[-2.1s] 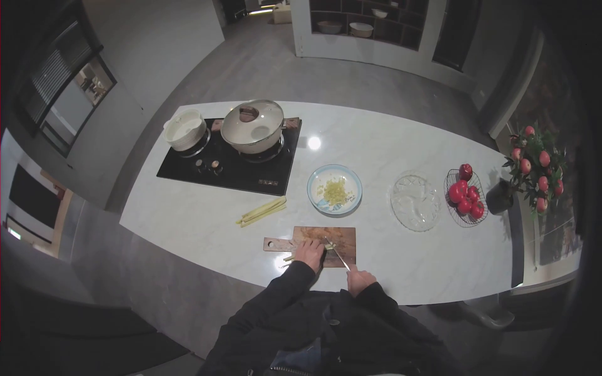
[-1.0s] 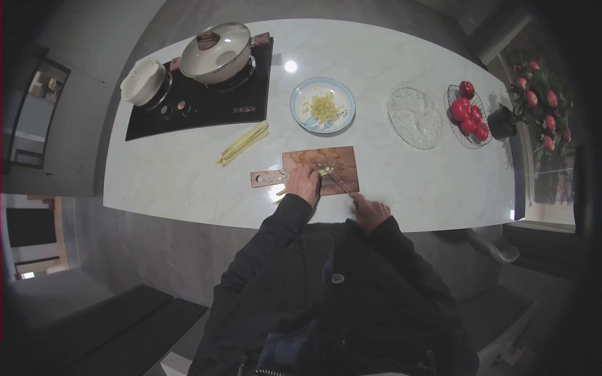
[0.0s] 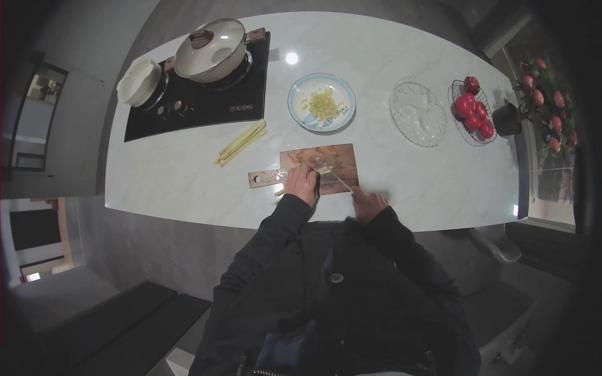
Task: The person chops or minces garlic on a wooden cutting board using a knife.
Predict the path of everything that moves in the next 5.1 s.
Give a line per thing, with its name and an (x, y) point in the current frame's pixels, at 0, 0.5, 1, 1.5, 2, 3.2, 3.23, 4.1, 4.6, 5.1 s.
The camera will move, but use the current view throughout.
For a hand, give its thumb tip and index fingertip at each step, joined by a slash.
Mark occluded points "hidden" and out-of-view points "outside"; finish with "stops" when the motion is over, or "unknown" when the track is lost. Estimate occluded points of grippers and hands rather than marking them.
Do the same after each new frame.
kitchen knife: (340, 180) (343, 182) (338, 180) (342, 178) (338, 175) (342, 181) (341, 180) (336, 175) (338, 175) (330, 171)
right hand: (358, 199)/(356, 192) (361, 203)/(360, 198) (357, 198)/(352, 192) (362, 198)/(362, 195) (357, 194)/(354, 190) (360, 201)/(359, 195) (359, 199)/(358, 193) (354, 194)/(354, 191) (359, 196)/(360, 193) (346, 188)/(349, 188)

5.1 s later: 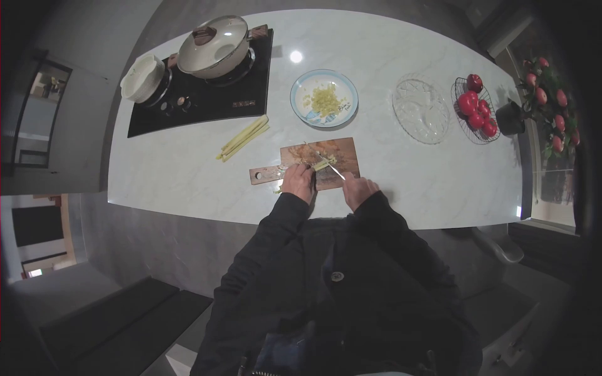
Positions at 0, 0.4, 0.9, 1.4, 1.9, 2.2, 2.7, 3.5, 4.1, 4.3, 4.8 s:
kitchen knife: (332, 166) (329, 164) (329, 167) (328, 164) (322, 159) (321, 157) (325, 163) (326, 168) (331, 163) (333, 170) (318, 155)
right hand: (348, 184)/(350, 184) (346, 183)/(349, 182) (348, 184)/(349, 185) (345, 184)/(348, 183) (339, 177)/(342, 177) (338, 177)/(340, 173) (341, 181)/(344, 181) (344, 184)/(346, 184) (350, 185)/(353, 183) (351, 187)/(355, 187) (336, 174)/(340, 174)

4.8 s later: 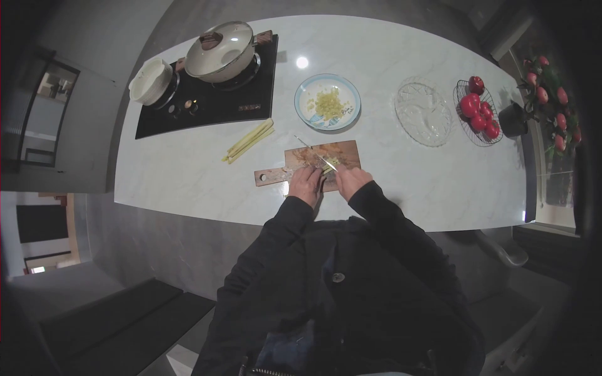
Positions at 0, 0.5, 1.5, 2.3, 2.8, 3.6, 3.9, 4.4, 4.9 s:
kitchen knife: (321, 157) (337, 174) (337, 176) (334, 172) (336, 176) (334, 172) (333, 173) (325, 167) (326, 171)
right hand: (339, 176)/(342, 175) (354, 191)/(357, 189) (357, 192)/(358, 193) (352, 189)/(355, 188) (353, 191)/(352, 188) (353, 192)/(353, 187) (350, 191)/(349, 183) (343, 183)/(346, 182) (344, 187)/(345, 183)

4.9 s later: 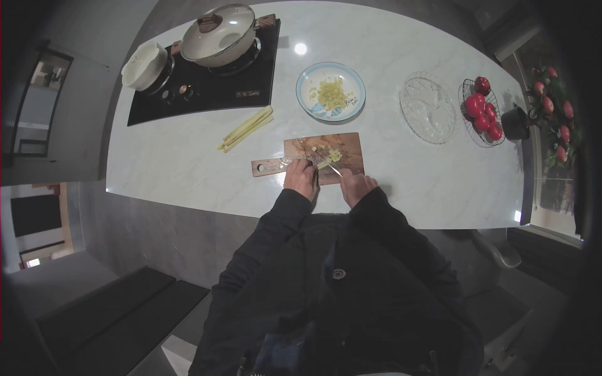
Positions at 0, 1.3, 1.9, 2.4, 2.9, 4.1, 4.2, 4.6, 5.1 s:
kitchen knife: (327, 164) (327, 162) (313, 148) (333, 167) (323, 152) (337, 169) (339, 170) (319, 155) (338, 171)
right hand: (346, 181)/(346, 177) (346, 180)/(347, 177) (330, 166)/(336, 168) (349, 184)/(351, 183) (339, 173)/(343, 171) (356, 187)/(357, 185) (357, 189)/(357, 186) (338, 174)/(342, 173) (357, 191)/(358, 189)

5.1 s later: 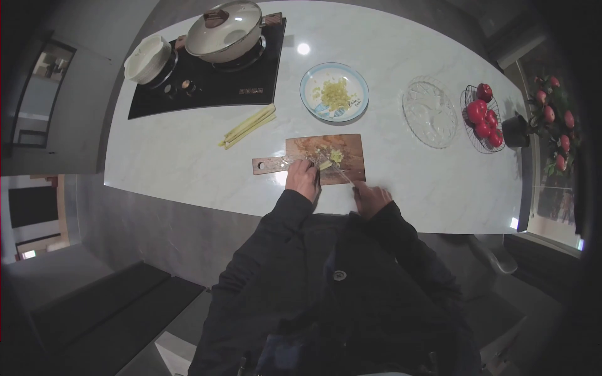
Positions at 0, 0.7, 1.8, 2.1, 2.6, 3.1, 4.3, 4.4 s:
kitchen knife: (340, 172) (338, 173) (343, 173) (342, 174) (329, 160) (336, 168) (333, 163) (338, 169)
right hand: (358, 192)/(358, 190) (358, 194)/(356, 190) (363, 194)/(360, 188) (361, 193)/(357, 189) (347, 179)/(349, 175) (355, 187)/(352, 182) (352, 184)/(352, 180) (356, 190)/(355, 184)

